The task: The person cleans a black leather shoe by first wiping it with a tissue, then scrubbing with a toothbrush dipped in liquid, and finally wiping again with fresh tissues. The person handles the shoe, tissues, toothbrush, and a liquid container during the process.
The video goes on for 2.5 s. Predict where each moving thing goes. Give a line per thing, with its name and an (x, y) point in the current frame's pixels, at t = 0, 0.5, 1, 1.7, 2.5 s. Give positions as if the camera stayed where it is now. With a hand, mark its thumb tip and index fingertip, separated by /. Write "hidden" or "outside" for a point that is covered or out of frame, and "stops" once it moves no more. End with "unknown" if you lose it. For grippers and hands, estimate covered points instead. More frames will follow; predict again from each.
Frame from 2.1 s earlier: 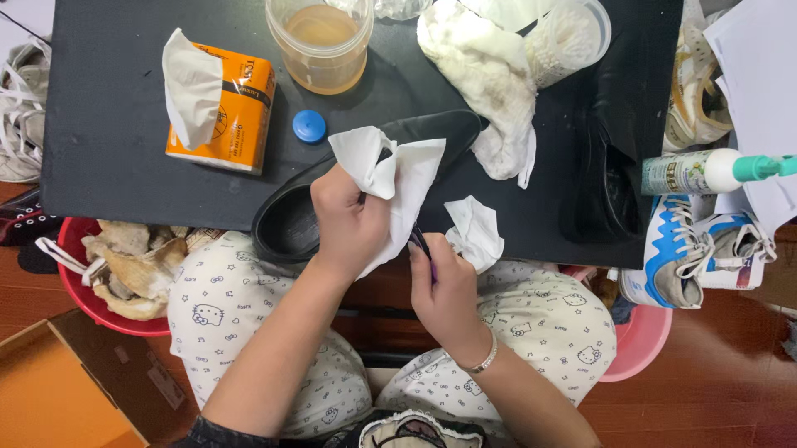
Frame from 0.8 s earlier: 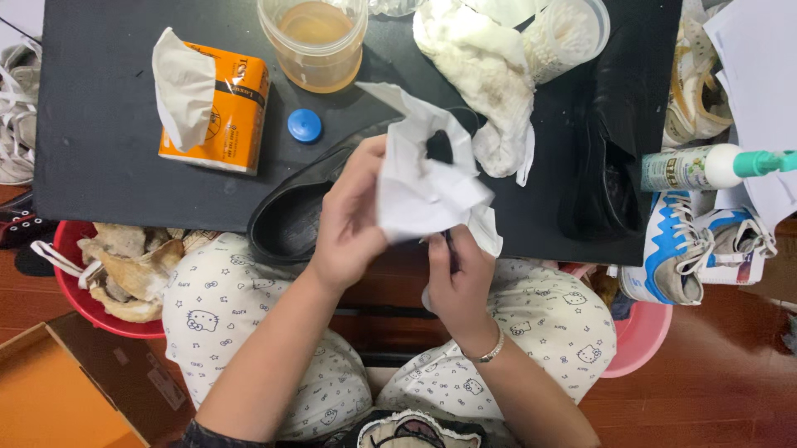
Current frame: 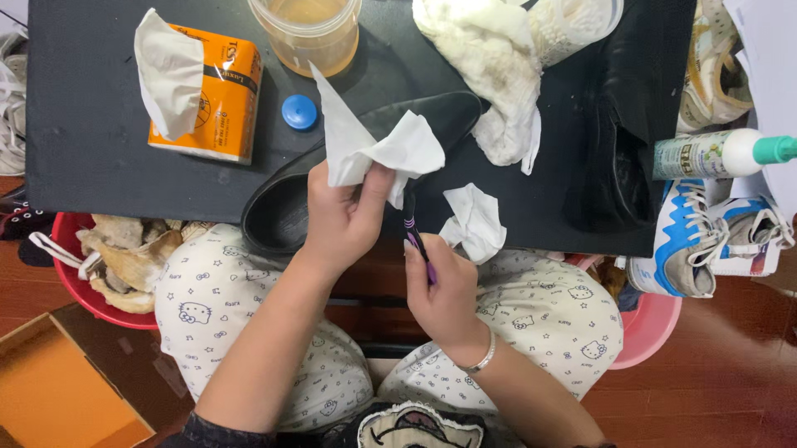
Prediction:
purple and black toothbrush: (411, 227) (428, 219) (445, 225) (450, 208) (662, 382)
white paper tissue: (376, 144) (351, 141) (407, 166) (342, 190) (367, 229)
left hand: (386, 163)/(395, 169) (356, 146)/(333, 108) (402, 206)/(410, 155) (346, 148)/(351, 155) (408, 203)/(399, 197)
right hand: (410, 247)/(409, 245) (426, 244)/(422, 253) (434, 232)/(435, 232) (459, 235)/(453, 238) (658, 387)/(631, 376)

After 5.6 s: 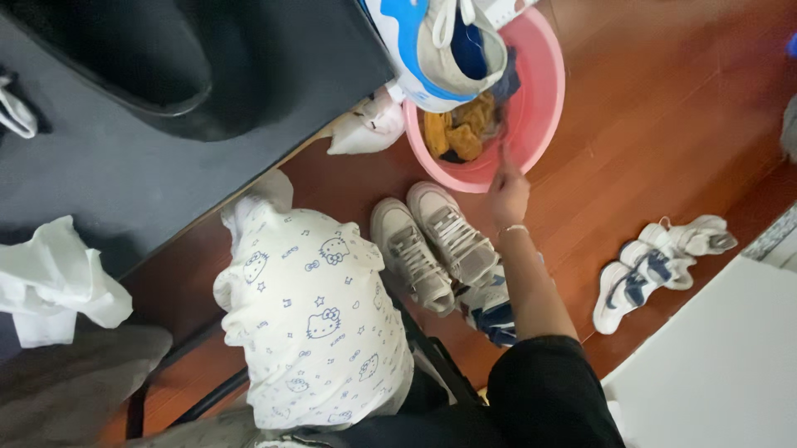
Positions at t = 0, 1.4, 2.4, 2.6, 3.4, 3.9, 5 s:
purple and black toothbrush: (503, 139) (522, 194) outside outside outside outside outside
stained white cloth: (15, 109) outside outside outside outside outside outside
left hand: (103, 378)/(20, 342) outside unknown
right hand: (492, 161)/(489, 135) (522, 218)/(512, 224) outside outside outside outside outside

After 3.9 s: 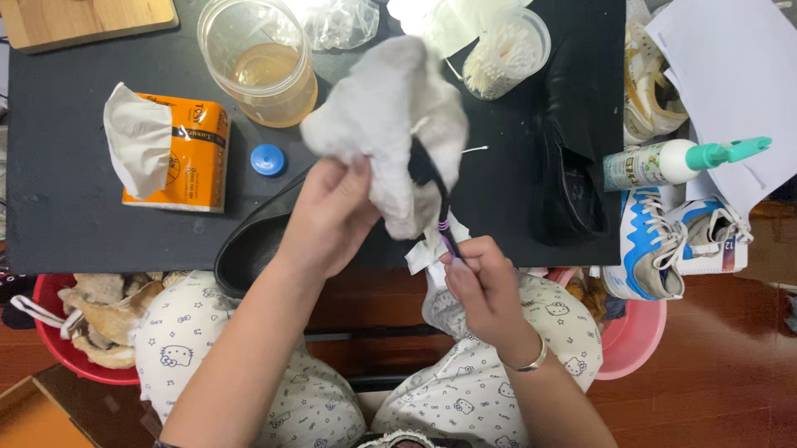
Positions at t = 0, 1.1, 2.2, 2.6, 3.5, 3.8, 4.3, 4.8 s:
purple and black toothbrush: (443, 221) (459, 211) (422, 227) (518, 190) (415, 153) (314, 89) (270, 64) (322, 65)
stained white cloth: (389, 127) (364, 163) (373, 146) (417, 138) (401, 79) stops
black leather shoe: (276, 230) (276, 230) (276, 230) (276, 230) (344, 198) (322, 195) (338, 210) (339, 204)
left hand: (353, 160)/(388, 143) (320, 145)/(360, 130) (377, 167)/(356, 121) (350, 164)/(399, 115) (334, 194)/(294, 179) (359, 239)/(329, 222) (357, 262)/(319, 253) (332, 211)/(341, 220)
right hand: (454, 266)/(448, 262) (466, 256)/(450, 273) (431, 276)/(420, 277) (509, 243)/(488, 245) (429, 189)/(426, 155) (355, 113)/(361, 92) (272, 68)/(274, 57) (338, 73)/(345, 62)

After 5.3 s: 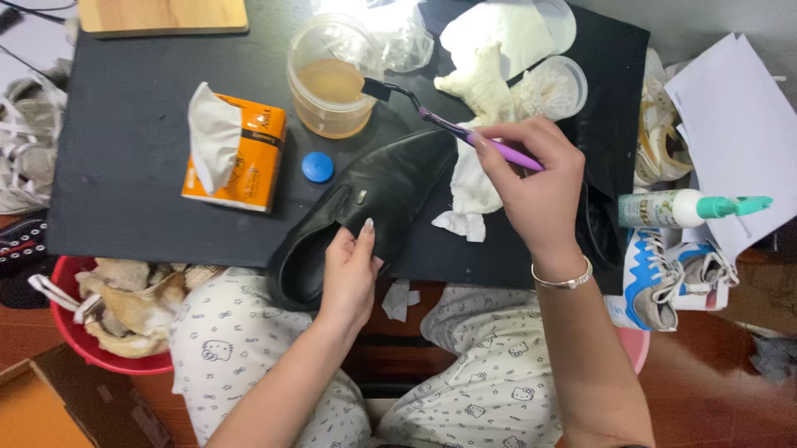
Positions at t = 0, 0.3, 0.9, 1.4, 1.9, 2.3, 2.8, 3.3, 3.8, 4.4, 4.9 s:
purple and black toothbrush: (448, 126) (494, 186) (436, 229) (466, 193) (469, 207) (410, 248) (449, 224) (485, 191) (460, 198) (478, 190) (454, 214)
black leather shoe: (364, 205) (362, 207) (372, 201) (373, 213) (380, 234) (377, 237) (375, 237) (375, 229) (379, 204) (368, 206) (375, 206)
left hand: (368, 226)/(380, 227) (370, 229)/(378, 222) (353, 218)/(382, 216) (352, 235)/(380, 232) (372, 258)/(397, 264) (378, 264)/(393, 283) (374, 259)/(392, 275) (363, 253)/(388, 251) (355, 206)/(375, 192) (364, 243)/(346, 222) (373, 239)/(369, 202)
right hand: (477, 146)/(484, 137) (523, 192)/(515, 189) (462, 248)/(446, 225) (474, 221)/(462, 198) (458, 239)/(450, 223) (459, 251)/(440, 230) (473, 243)/(460, 218) (482, 233)/(477, 208) (462, 237)/(449, 214) (478, 233)/(472, 220) (463, 246)/(457, 224)

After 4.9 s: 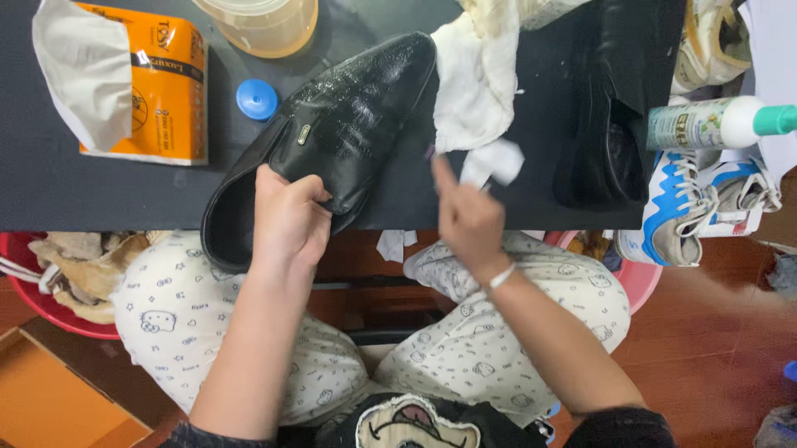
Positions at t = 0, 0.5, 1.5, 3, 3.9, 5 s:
purple and black toothbrush: (431, 149) (436, 125) (439, 159) (428, 236) (409, 218) (397, 215)
black leather shoe: (324, 143) (327, 132) (332, 140) (360, 167) (371, 170) (388, 206)
left hand: (329, 185)/(320, 139) (327, 184)/(308, 139) (305, 205)/(298, 198) (367, 261)/(365, 230) (376, 261)/(366, 223) (388, 266)/(390, 232)
right hand: (443, 188)/(433, 161) (427, 172)/(438, 134) (436, 197)/(436, 163) (450, 266)/(436, 230) (445, 221)/(417, 197) (421, 288)/(380, 238)

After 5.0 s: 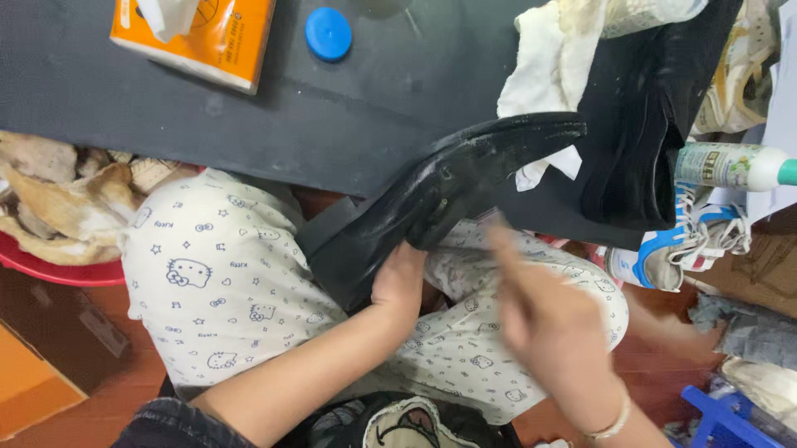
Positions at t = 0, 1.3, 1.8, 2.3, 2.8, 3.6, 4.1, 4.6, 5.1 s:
purple and black toothbrush: (492, 218) (499, 206) (501, 225) (473, 244) (522, 180) (491, 180) (465, 174) (460, 184) (536, 142)
black leather shoe: (423, 199) (427, 165) (438, 164) (433, 153) (428, 161) (426, 157) (411, 145) (404, 131) (437, 138)
left hand: (410, 258)/(420, 225) (413, 268)/(428, 244) (435, 261)/(443, 228) (448, 258)/(441, 209) (402, 249)/(395, 240) (347, 200)/(342, 186) (320, 162)/(328, 139) (319, 141)/(315, 129) (343, 168)/(331, 151)
right hand: (495, 294)/(476, 237) (502, 250)/(501, 214) (495, 281)/(491, 250) (477, 274)/(486, 243) (511, 219)/(530, 184) (471, 217)/(477, 200) (461, 228)/(450, 201) (465, 236)/(458, 230) (543, 184)/(550, 145)

